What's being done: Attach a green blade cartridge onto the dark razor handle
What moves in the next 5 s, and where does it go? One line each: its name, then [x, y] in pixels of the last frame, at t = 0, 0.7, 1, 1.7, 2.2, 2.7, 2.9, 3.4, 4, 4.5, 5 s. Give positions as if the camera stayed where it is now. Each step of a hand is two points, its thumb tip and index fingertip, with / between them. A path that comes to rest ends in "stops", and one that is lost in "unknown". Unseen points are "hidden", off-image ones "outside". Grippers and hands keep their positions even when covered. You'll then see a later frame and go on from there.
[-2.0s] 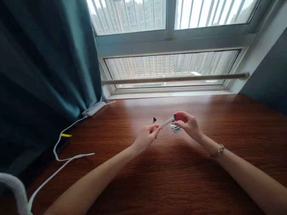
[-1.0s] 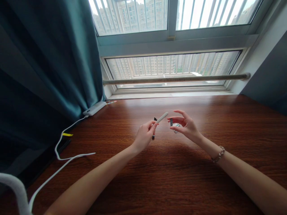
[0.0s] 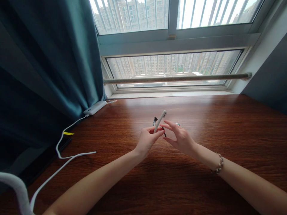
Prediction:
white toothbrush: [156, 129] [158, 125] [159, 126] [157, 125] [159, 129] [156, 128] [156, 128] [163, 128] [161, 126] [156, 127] [156, 127]
green blade cartridge: [165, 133] [171, 123] [172, 120] [170, 123] [166, 132] [164, 130] [165, 131] [172, 119] [170, 123] [165, 130] [164, 128]
left hand: [165, 130]/[165, 131] [160, 123]/[166, 128] [161, 125]/[164, 131] [159, 123]/[162, 130] [165, 130]/[163, 135] [165, 130]/[164, 131] [166, 131]/[165, 132] [164, 127]/[167, 134] [161, 125]/[165, 133] [165, 129]/[165, 130] [165, 130]/[164, 130]
right hand: [165, 138]/[164, 121] [172, 125]/[170, 121] [173, 124]/[171, 120] [172, 126]/[169, 122] [169, 132]/[163, 128] [165, 136]/[162, 125] [165, 138]/[163, 125] [171, 125]/[171, 116] [168, 129]/[169, 120] [165, 136]/[162, 125] [165, 136]/[162, 124]

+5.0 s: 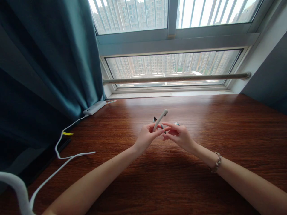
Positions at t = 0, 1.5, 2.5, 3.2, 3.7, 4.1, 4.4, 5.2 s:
green blade cartridge: [163, 128] [169, 122] [165, 133] [169, 123] [170, 123] stops
left hand: [165, 130]/[164, 130] [160, 125]/[163, 134] [165, 131]/[163, 137] [161, 125]/[168, 133] [162, 125]/[165, 134] [163, 126]/[166, 135] [162, 125]/[165, 134] [159, 124]/[163, 135]
right hand: [165, 136]/[162, 124] [171, 126]/[169, 122] [167, 134]/[162, 128] [168, 128]/[168, 120] [169, 128]/[169, 120] stops

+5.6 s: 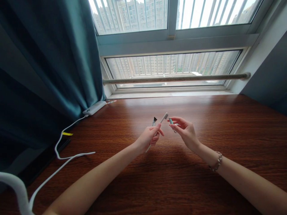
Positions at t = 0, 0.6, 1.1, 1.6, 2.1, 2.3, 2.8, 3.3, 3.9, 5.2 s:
white toothbrush: [157, 128] [156, 137] [161, 149] [171, 148] [180, 144] [178, 141] [178, 139] [174, 138] stops
green blade cartridge: [171, 121] [172, 120] [187, 131] [188, 135] [189, 135] [188, 134] [188, 135] [188, 135] [181, 115] [177, 127]
dark razor handle: [154, 124] [154, 124] [154, 124] [154, 124] [154, 124] [154, 124] [154, 124] [154, 124] [154, 128] [171, 133]
left hand: [160, 124]/[163, 136] [157, 124]/[164, 137] [165, 133]/[167, 138] [169, 131]/[167, 135] [171, 129]/[170, 134] [170, 126]/[169, 130] [170, 128]/[167, 121] [176, 132]/[173, 127] [158, 120]/[153, 119] [179, 125]/[176, 132]
right hand: [171, 125]/[170, 119] [171, 125]/[172, 116] [187, 135]/[187, 129] [187, 138]/[187, 133] [188, 139]/[186, 134] [188, 139]/[186, 134] [187, 139]/[187, 133] [186, 138]/[188, 134] [181, 121]/[181, 112] [178, 135]/[179, 123]

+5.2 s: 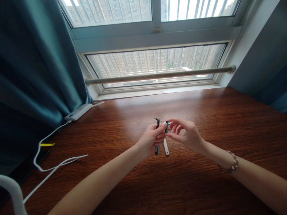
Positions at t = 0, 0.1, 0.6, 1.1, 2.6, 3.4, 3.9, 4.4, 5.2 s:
green blade cartridge: [167, 127] [167, 127] [173, 119] [170, 125] [168, 122] [175, 120] [175, 133] [174, 134] [168, 133]
dark razor handle: [157, 136] [157, 136] [151, 129] [149, 127] stops
clear tray of spare cartridges: [170, 125] [170, 125] [170, 125] [170, 125] [170, 125] [167, 133] [170, 137] [170, 137] [170, 128]
left hand: [167, 124]/[166, 132] [167, 125]/[165, 132] [156, 121]/[155, 122] [151, 123]/[148, 124] [163, 128]/[162, 130] [163, 123]/[176, 128] [166, 125]/[179, 138] [166, 126]/[180, 135] [165, 124]/[173, 126]
right hand: [168, 135]/[168, 122] [168, 135]/[168, 122] [172, 123]/[174, 117] [170, 129]/[172, 123] [168, 126]/[170, 120] [179, 128]/[173, 115] [180, 139]/[171, 130] [180, 141]/[170, 131] [173, 134]/[172, 135]

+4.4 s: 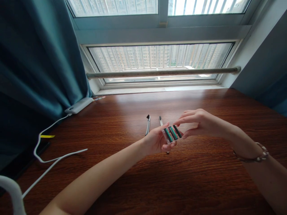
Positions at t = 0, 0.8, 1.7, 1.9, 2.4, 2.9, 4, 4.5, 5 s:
green blade cartridge: [178, 131] [171, 130] [172, 129] [178, 118] [182, 115] [184, 115] [185, 114] [186, 114] [169, 123]
clear tray of spare cartridges: [171, 134] [171, 126] [172, 128] [173, 129] [180, 124] [180, 123] [186, 124] stops
left hand: [169, 123]/[183, 133] [168, 121]/[176, 124] [170, 126]/[175, 127] [171, 125]/[175, 126] [181, 120]/[183, 122] [179, 124]/[181, 123] [191, 130]/[182, 127] [193, 128]/[181, 124] [174, 133]/[168, 121]
right hand: [183, 139]/[173, 128] [176, 131]/[175, 132] [176, 129]/[176, 130] [178, 119]/[178, 120] [182, 116]/[184, 117] [183, 116]/[185, 116] [184, 115]/[185, 116] [187, 115]/[186, 115] [170, 125]/[171, 127]

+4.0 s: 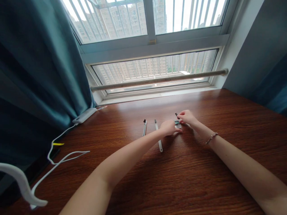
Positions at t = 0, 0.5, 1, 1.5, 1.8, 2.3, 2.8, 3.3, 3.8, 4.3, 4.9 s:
white toothbrush: [159, 136] [159, 136] [159, 136] [159, 136] [159, 136] [157, 137] [171, 126] [173, 131] [174, 133] [174, 134] [172, 135]
green blade cartridge: [177, 116] [178, 116] [159, 125] [154, 127] [154, 128] [151, 125] [155, 127] [156, 128] [156, 130] [159, 133] [161, 137]
clear tray of spare cartridges: [178, 125] [178, 124] [175, 124] [170, 123] stops
left hand: [182, 131]/[175, 129] [183, 128]/[174, 126] [164, 133]/[159, 123] [156, 133]/[154, 122] [156, 134]/[155, 124] [154, 131]/[151, 122] [156, 133]/[155, 124] [157, 134]/[156, 126] [158, 136]/[157, 128] [159, 139]/[158, 129] [162, 143]/[162, 132]
right hand: [176, 117]/[177, 118] [178, 116]/[178, 117] [161, 126]/[162, 128] [155, 129]/[155, 129] [154, 130]/[157, 130] [155, 137]/[162, 137] [175, 131]/[173, 130] [178, 133]/[174, 129] [178, 135]/[175, 133] stops

